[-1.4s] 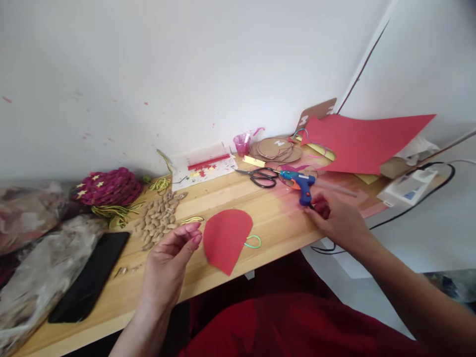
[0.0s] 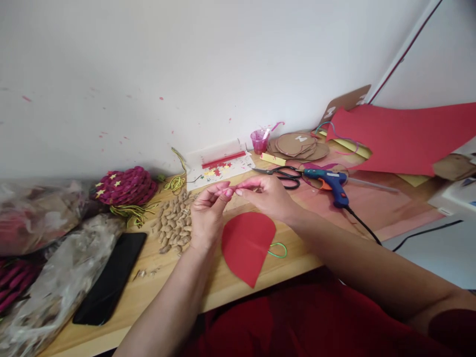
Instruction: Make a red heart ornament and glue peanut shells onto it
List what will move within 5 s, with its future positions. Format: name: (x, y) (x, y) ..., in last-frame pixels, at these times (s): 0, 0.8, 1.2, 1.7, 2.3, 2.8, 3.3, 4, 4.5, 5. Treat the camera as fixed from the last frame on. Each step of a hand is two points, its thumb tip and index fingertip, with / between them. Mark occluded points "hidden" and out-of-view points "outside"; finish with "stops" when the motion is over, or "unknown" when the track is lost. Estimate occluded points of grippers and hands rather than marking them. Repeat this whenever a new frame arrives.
left hand: (234, 191)/(226, 184) (240, 197)/(237, 191) (239, 195)/(231, 187) (234, 192)/(226, 184) (237, 195)/(234, 186) (241, 196)/(235, 187) (237, 194)/(229, 184) (245, 199)/(235, 187) stops
right hand: (235, 192)/(233, 191) (243, 194)/(246, 194) (242, 195)/(246, 195) (238, 193)/(238, 194) (239, 194)/(241, 196) (244, 195)/(248, 195) (241, 193)/(244, 195) (328, 198)/(336, 183) (332, 191)/(343, 182) (323, 189)/(343, 181)

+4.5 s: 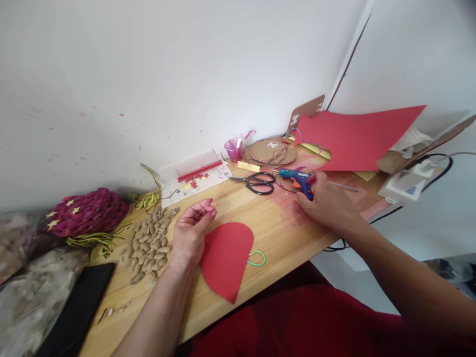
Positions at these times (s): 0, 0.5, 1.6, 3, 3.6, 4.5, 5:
left hand: (217, 212)/(208, 202) (217, 212)/(209, 200) (201, 206)/(195, 197) (197, 206)/(192, 198) (198, 206)/(191, 199) (203, 208)/(196, 203) (201, 207)/(196, 201)
right hand: (302, 193)/(310, 184) (293, 192)/(309, 183) (198, 207)/(206, 213) (198, 208)/(204, 214) (201, 208)/(204, 212) (209, 209)/(213, 210) (209, 210)/(212, 211)

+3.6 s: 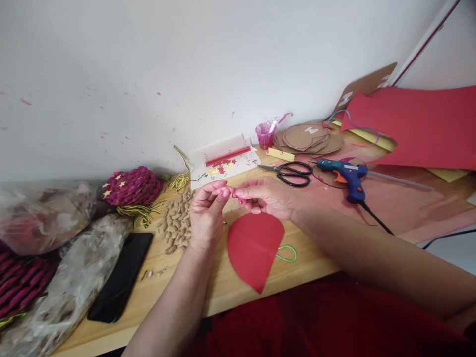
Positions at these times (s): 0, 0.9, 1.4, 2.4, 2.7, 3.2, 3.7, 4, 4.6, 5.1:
left hand: (231, 191)/(223, 183) (235, 194)/(228, 188) (234, 193)/(228, 186) (232, 190)/(225, 183) (234, 191)/(227, 184) (237, 193)/(229, 185) (233, 192)/(226, 183) (236, 192)/(231, 185) (267, 299)/(263, 258) (256, 292)/(266, 270)
right hand: (233, 194)/(235, 198) (242, 196)/(246, 197) (241, 197)/(244, 198) (235, 192)/(239, 197) (235, 194)/(239, 198) (241, 195)/(244, 197) (240, 195)/(243, 195) (239, 182)/(245, 191) (240, 188)/(239, 195) (234, 205)/(238, 210)

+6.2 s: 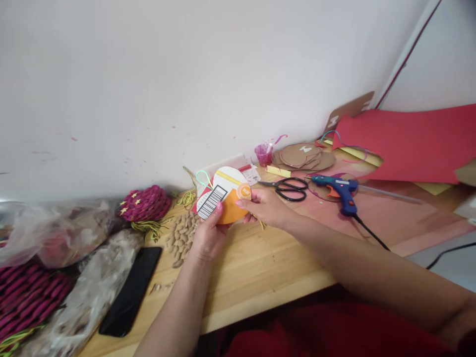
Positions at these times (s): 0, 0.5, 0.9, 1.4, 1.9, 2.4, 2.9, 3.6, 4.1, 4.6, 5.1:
red paper heart with cardboard backing and green loop: (224, 195) (208, 195) (201, 192) (204, 192) (218, 193) (218, 195) (218, 196) (218, 196) (219, 196) (218, 196) (209, 194)
black scissors: (285, 187) (269, 186) (270, 199) (255, 184) (259, 182) stops
left hand: (222, 201)/(222, 194) (204, 198)/(203, 192) (196, 200)/(199, 191) (200, 199)/(200, 188) (215, 199)/(215, 191) (217, 203)/(216, 192) (217, 201)/(216, 192) (218, 202)/(213, 191) (219, 202)/(217, 193) (220, 203)/(211, 189) (210, 200)/(201, 189)
right hand: (234, 202)/(240, 208) (280, 190)/(274, 184) (275, 199)/(280, 196) (247, 191)/(256, 191) (238, 193)/(246, 191) (237, 199)/(248, 195) (237, 197)/(248, 195) (235, 201)/(246, 196) (239, 201)/(245, 201) (239, 200)/(247, 200) (237, 195)/(251, 195)

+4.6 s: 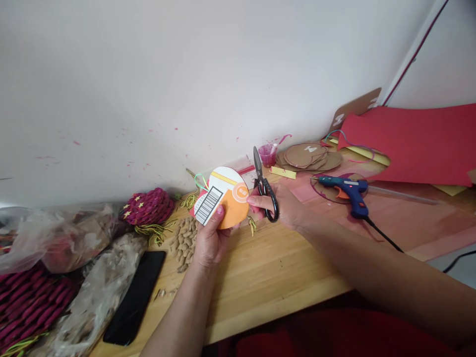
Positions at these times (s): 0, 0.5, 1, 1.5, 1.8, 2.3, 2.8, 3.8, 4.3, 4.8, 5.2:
red paper heart with cardboard backing and green loop: (223, 198) (214, 196) (217, 197) (217, 195) (217, 196) (216, 197) (215, 196) (217, 197) (217, 197) (213, 196) (213, 197)
black scissors: (263, 186) (265, 186) (252, 199) (254, 205) stops
left hand: (225, 206)/(215, 191) (215, 202)/(206, 192) (218, 202)/(212, 193) (218, 204)/(209, 191) (220, 204)/(210, 192) (220, 203)/(213, 194) (218, 202)/(207, 192) (221, 203)/(214, 193) (221, 204)/(213, 193) (217, 203)/(208, 193) (217, 203)/(205, 191)
right hand: (245, 202)/(253, 202) (243, 197)/(257, 197) (237, 203)/(254, 213) (238, 209)/(252, 217) (238, 208)/(252, 217) (240, 206)/(256, 217) (238, 207)/(258, 216) (241, 204)/(257, 215) (241, 204)/(260, 217) stops

